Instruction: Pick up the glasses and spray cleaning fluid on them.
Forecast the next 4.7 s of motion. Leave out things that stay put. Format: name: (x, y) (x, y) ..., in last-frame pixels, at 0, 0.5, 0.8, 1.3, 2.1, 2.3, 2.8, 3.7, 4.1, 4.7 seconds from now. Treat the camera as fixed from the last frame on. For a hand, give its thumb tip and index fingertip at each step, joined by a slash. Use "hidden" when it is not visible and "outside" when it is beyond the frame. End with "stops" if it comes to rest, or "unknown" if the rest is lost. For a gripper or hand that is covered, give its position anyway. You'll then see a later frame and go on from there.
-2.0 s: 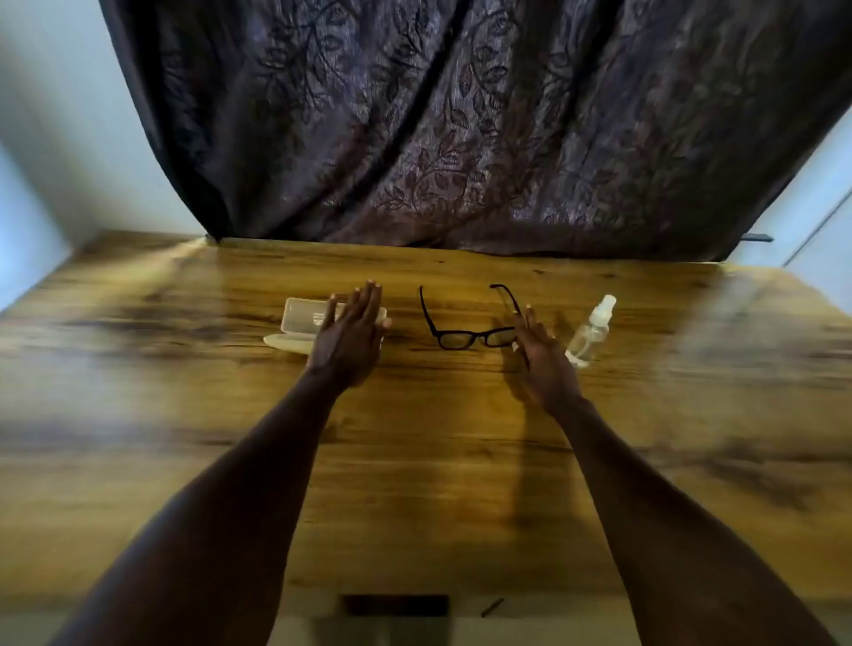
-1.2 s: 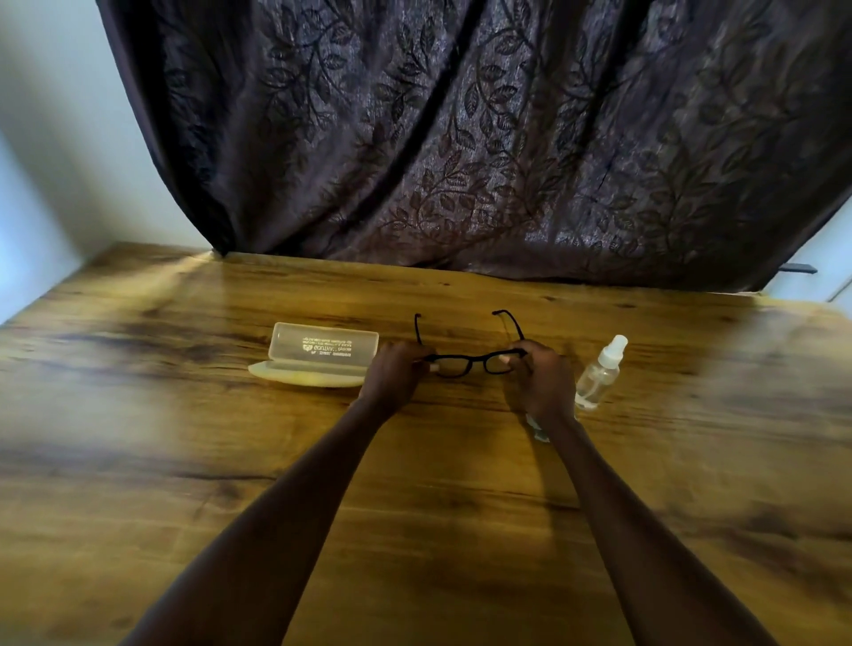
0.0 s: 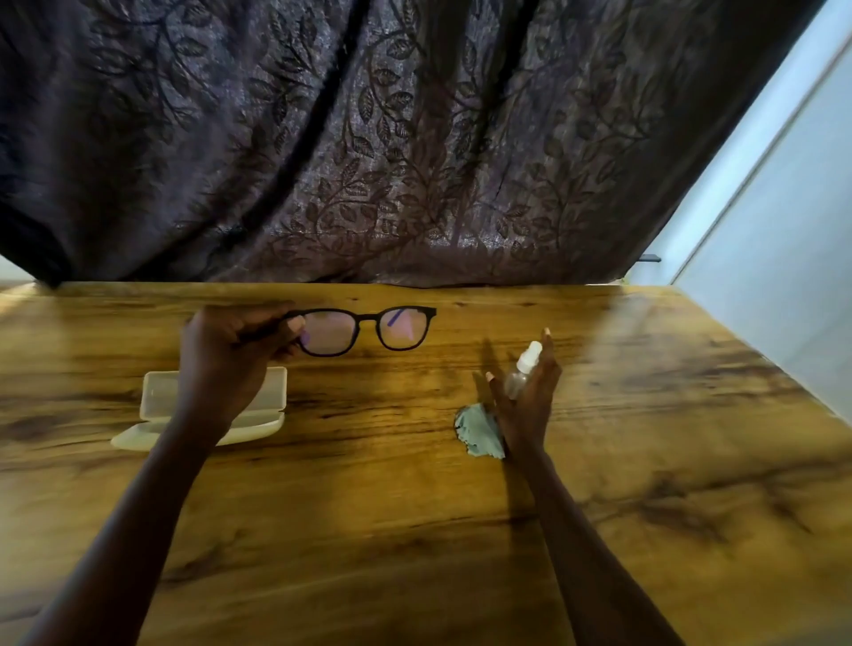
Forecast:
black-framed glasses: (367, 320) (356, 319) (344, 313) (339, 312) (325, 297) (327, 228) (322, 82) (306, 97) (326, 171) (348, 172)
small clear spray bottle: (520, 376) (517, 374) (513, 362) (320, 378) (387, 329) (408, 264) (418, 151) (489, 249) (497, 300) (507, 362)
left hand: (296, 321)/(308, 308) (284, 318)/(297, 311) (275, 314)/(288, 298) (267, 313)/(281, 310) (247, 297)/(261, 297) (246, 225)/(255, 204) (217, 71)/(221, 35) (209, 85)/(220, 66) (231, 144)/(246, 164) (252, 148)/(268, 150)
right hand: (489, 365)/(543, 334) (491, 363)/(538, 328) (488, 352)/(539, 316) (296, 394)/(315, 306) (365, 348)/(394, 254) (387, 291)/(416, 189) (385, 187)/(422, 68) (460, 244)/(533, 192) unknown

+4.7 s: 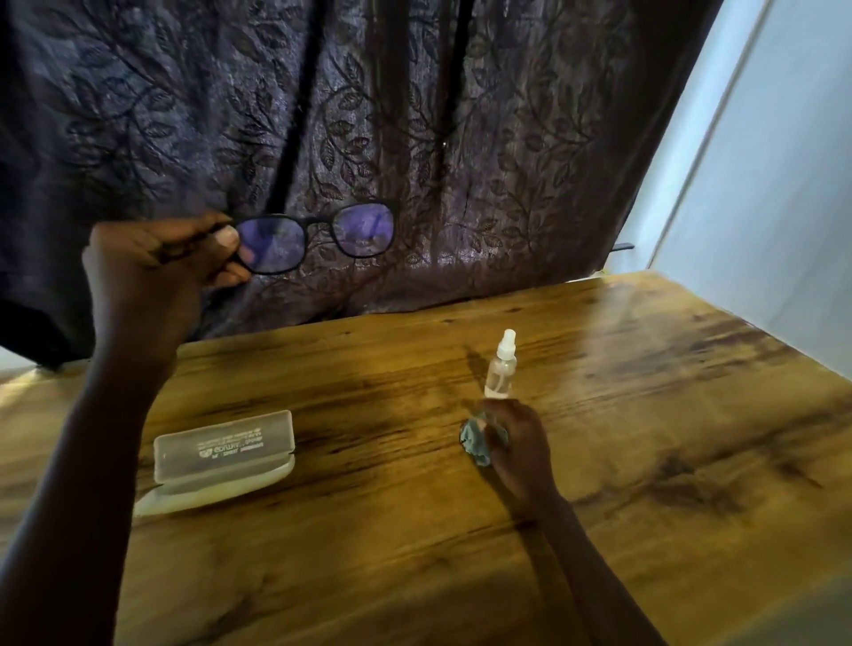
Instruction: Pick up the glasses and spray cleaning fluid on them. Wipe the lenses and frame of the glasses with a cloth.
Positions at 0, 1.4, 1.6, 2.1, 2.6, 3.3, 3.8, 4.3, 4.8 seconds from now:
black-framed glasses: (318, 224) (329, 200) (325, 208) (337, 203) (328, 189) (313, 201) (314, 198) (319, 202) (318, 195)
pale green cleaning cloth: (479, 438) (224, 221) (232, 235) (209, 196) (201, 175) (209, 212) (224, 216) (229, 219) (219, 218)
left hand: (229, 218)/(244, 216) (231, 207)/(235, 189) (230, 211)/(233, 193) (236, 220)/(250, 198) (227, 201)/(244, 168) (210, 208)/(228, 193) (211, 205)/(230, 207) stops
right hand: (488, 428)/(486, 402) (286, 259)/(276, 219) (293, 289)/(275, 244) (272, 241)/(271, 212) (269, 234)/(266, 204) (298, 249)/(293, 230) (302, 259)/(295, 230) (306, 258)/(300, 236) (289, 257)/(286, 236)

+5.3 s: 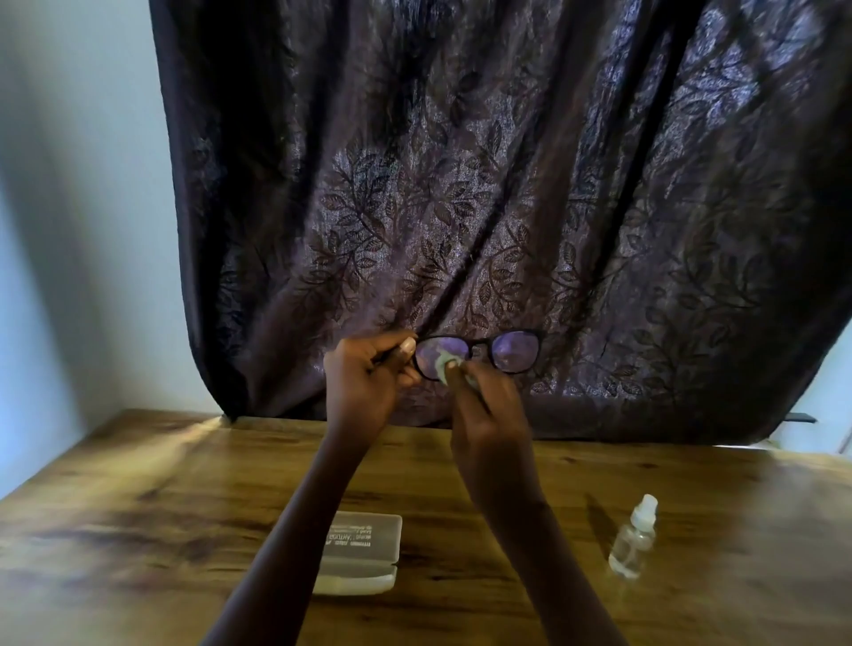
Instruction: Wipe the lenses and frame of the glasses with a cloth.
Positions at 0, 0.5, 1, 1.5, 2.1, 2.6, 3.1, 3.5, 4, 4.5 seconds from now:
black-framed glasses: (481, 344) (479, 343) (485, 345) (488, 345) (496, 353) (491, 351) (490, 356) (485, 355) (482, 353) (466, 361)
pale green cleaning cloth: (449, 366) (457, 359) (464, 351) (465, 343) (448, 351) (447, 349) (441, 353) (459, 352) (450, 350) (505, 369)
left hand: (406, 339)/(414, 361) (404, 338)/(413, 351) (409, 340)/(424, 347) (415, 341)/(428, 341) (415, 351)/(431, 343) (412, 351)/(425, 351) (412, 355)/(427, 352) (411, 353)/(426, 359) (407, 352)/(419, 340) (388, 353)/(400, 348)
right hand: (458, 381)/(459, 364) (465, 384)/(468, 357) (481, 372)/(478, 349) (481, 366)/(479, 344) (459, 387)/(453, 354) (456, 385)/(452, 353) (450, 397)/(442, 365) (466, 383)/(461, 362) (454, 379)/(453, 361) (527, 386)/(520, 361)

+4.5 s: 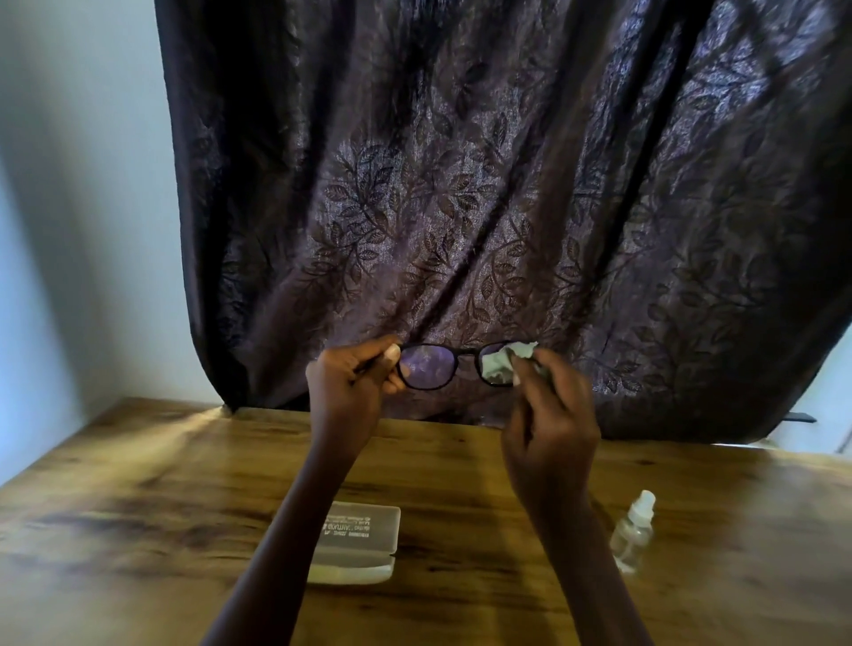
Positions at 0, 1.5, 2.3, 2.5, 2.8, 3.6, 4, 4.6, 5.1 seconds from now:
pale green cleaning cloth: (506, 362) (532, 373) (499, 397) (519, 373) (501, 378) (520, 379) (502, 382) (509, 393) (503, 388)
right hand: (528, 379)/(521, 355) (543, 384)/(541, 364) (506, 418)/(502, 391) (529, 384)/(528, 361) (503, 402)/(494, 375) (535, 407)/(521, 374) (512, 416)/(498, 387) stops

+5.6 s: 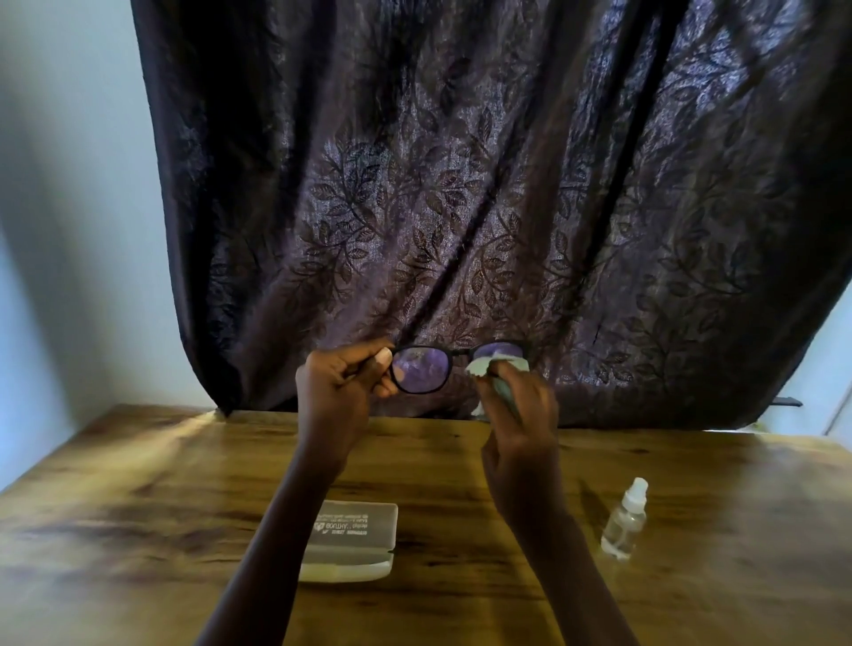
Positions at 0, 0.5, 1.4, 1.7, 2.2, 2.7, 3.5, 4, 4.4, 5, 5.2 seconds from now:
black-framed glasses: (461, 354) (465, 353) (466, 349) (460, 354) (463, 356) (472, 354) (469, 354) (461, 356) (477, 361) (485, 362) (474, 366)
pale green cleaning cloth: (495, 372) (500, 362) (520, 361) (500, 385) (500, 391) (501, 382) (529, 368) (522, 385) (527, 349) (467, 358) (497, 377)
left hand: (382, 349)/(392, 335) (388, 349)/(401, 334) (387, 348)/(400, 336) (380, 352)/(388, 332) (385, 352)/(404, 344) (394, 348)/(405, 332) (389, 351)/(405, 343) (380, 355)/(382, 329) (397, 357)/(416, 351) (407, 360)/(419, 341) (394, 360)/(401, 336)
right hand: (501, 408)/(486, 374) (505, 392)/(492, 358) (533, 388)/(518, 350) (511, 418)/(497, 384) (512, 427)/(496, 392) (510, 425)/(492, 382) (536, 398)/(526, 356) (529, 419)/(517, 381) (536, 390)/(517, 334) (455, 395)/(440, 349) (501, 386)/(486, 347)

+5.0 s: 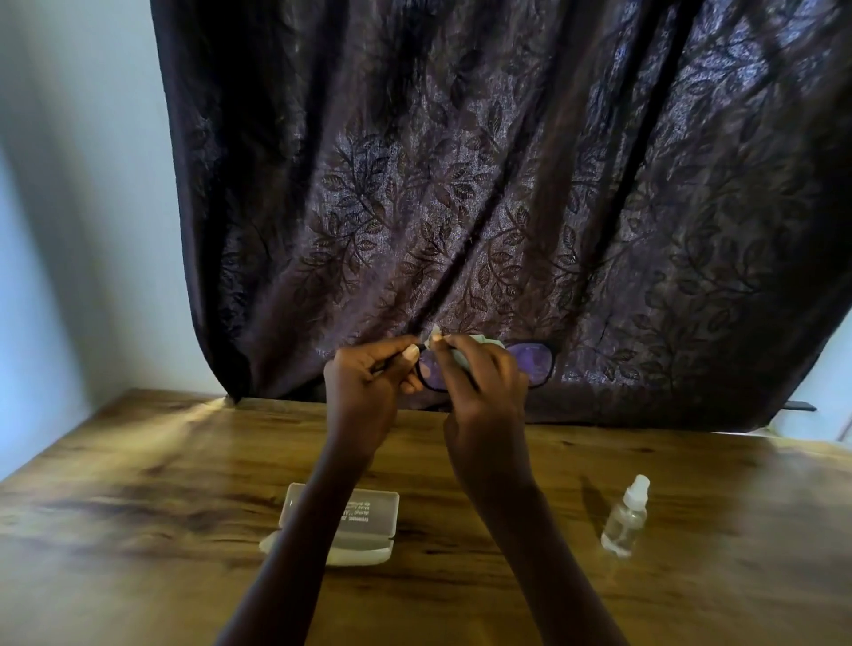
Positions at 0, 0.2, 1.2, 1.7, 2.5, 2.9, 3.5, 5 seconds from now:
black-framed glasses: (487, 353) (476, 356) (478, 350) (482, 356) (465, 362) (450, 362) stops
pale green cleaning cloth: (469, 348) (498, 368) (482, 390) (451, 403) (446, 405) (476, 417) (495, 415) (469, 428)
left hand: (410, 349)/(422, 331) (397, 349)/(405, 325) (402, 349)/(412, 337) (404, 351)/(411, 331) (389, 356)/(390, 342) (374, 355)/(380, 334) (385, 369)/(396, 354) (383, 355)/(396, 389)
right hand: (455, 384)/(442, 338) (502, 377)/(489, 339) (486, 390)/(493, 376) (457, 395)/(454, 381) (456, 391)/(456, 381) (485, 401)/(492, 388) (497, 383)/(494, 388) (471, 406)/(470, 397)

